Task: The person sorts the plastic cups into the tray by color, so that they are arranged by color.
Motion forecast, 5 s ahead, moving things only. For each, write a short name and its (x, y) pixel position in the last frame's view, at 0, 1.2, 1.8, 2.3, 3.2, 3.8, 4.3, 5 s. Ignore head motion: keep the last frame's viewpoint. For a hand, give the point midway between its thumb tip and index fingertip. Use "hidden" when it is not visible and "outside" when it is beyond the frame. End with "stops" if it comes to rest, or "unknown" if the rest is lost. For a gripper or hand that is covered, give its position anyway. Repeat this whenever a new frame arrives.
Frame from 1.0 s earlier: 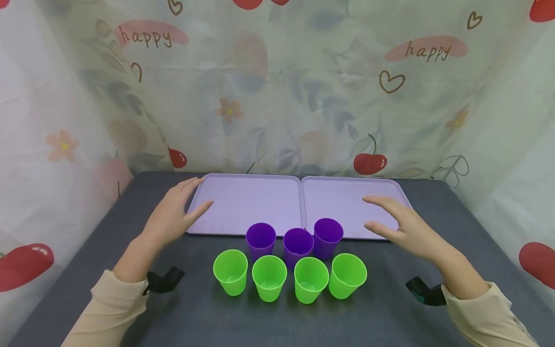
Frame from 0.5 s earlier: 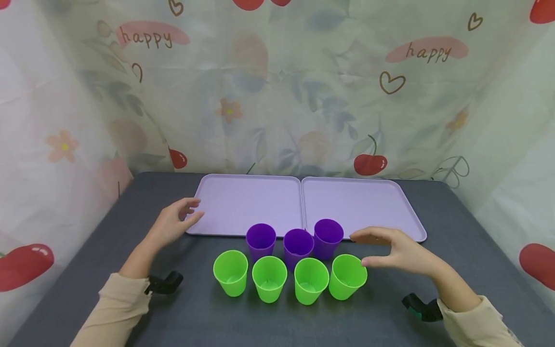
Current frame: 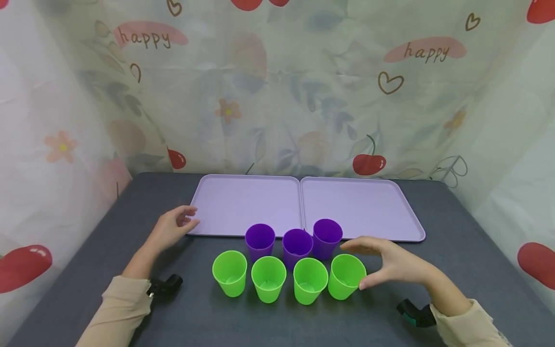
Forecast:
green plastic cup: (346, 277) (347, 276) (354, 261) (355, 246) (347, 216) (329, 202) (310, 194) (274, 195)
right hand: (349, 262) (346, 266) (353, 253) (355, 239) (348, 211) (329, 197) (310, 188) (273, 188)

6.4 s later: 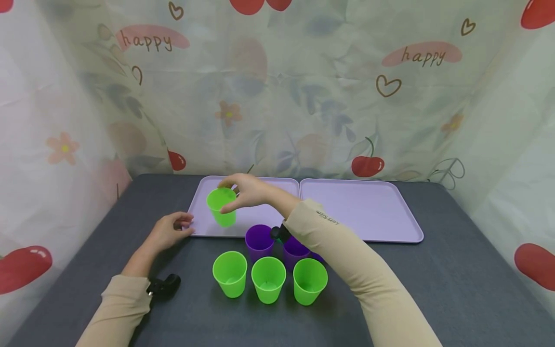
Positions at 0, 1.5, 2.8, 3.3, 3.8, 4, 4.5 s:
green plastic cup: (223, 206) (211, 215) stops
right hand: (223, 199) (213, 202) (294, 216) (310, 241) (314, 264) (314, 267) (311, 271)

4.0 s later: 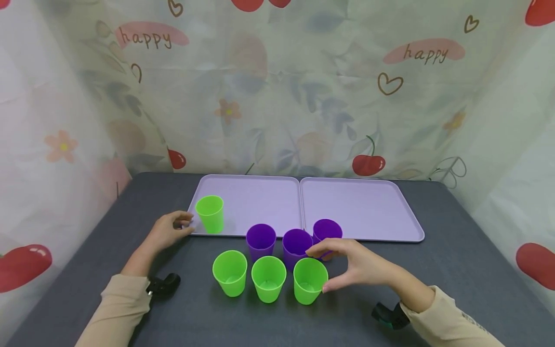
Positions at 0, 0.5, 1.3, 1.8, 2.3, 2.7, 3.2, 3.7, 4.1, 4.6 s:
green plastic cup: (310, 280) (310, 280) (314, 277) (319, 272) (323, 267) (327, 257) (325, 238) (317, 222) (307, 210) (294, 203)
right hand: (314, 267) (312, 271) (315, 268) (321, 263) (325, 258) (329, 248) (330, 231) (320, 216) (309, 204) (295, 196)

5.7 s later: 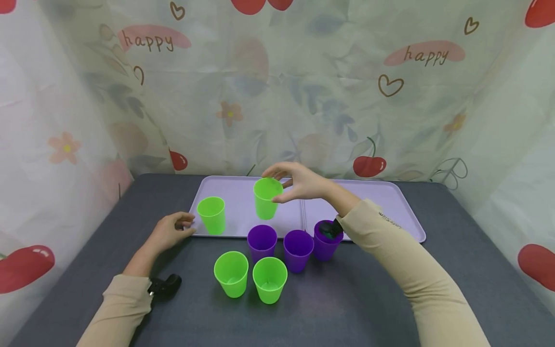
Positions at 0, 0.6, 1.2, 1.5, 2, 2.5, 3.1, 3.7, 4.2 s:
green plastic cup: (268, 198) (256, 198) (250, 206) (247, 205) (243, 209) (240, 213) stops
right hand: (269, 189) (257, 189) (249, 197) (247, 197) (243, 200) (240, 202) (242, 185) (269, 189) (285, 210)

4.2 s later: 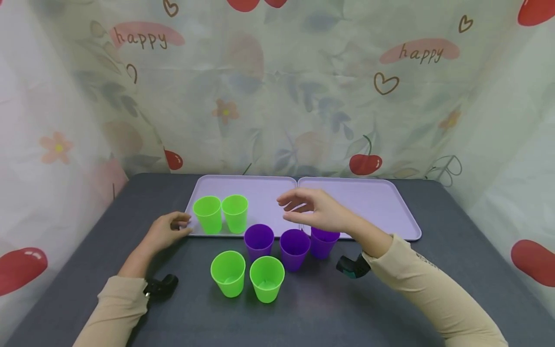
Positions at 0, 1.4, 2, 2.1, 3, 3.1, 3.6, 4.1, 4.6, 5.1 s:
green plastic cup: (267, 279) (267, 279) (267, 279) (267, 279) (272, 272) (273, 269) (283, 252) (292, 240) (299, 228) (303, 216)
right hand: (282, 209) (271, 266) (268, 270) (268, 270) (274, 261) (276, 259) (287, 243) (296, 232) (303, 219) (308, 208)

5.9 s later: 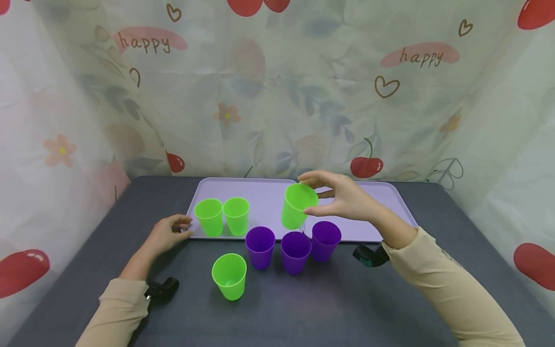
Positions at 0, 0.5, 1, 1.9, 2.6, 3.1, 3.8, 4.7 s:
green plastic cup: (298, 205) (291, 202) (283, 204) (273, 207) (270, 213) (268, 216) (263, 214) (262, 214)
right hand: (301, 196) (294, 192) (285, 193) (273, 196) (269, 204) (267, 206) (264, 206) (269, 201)

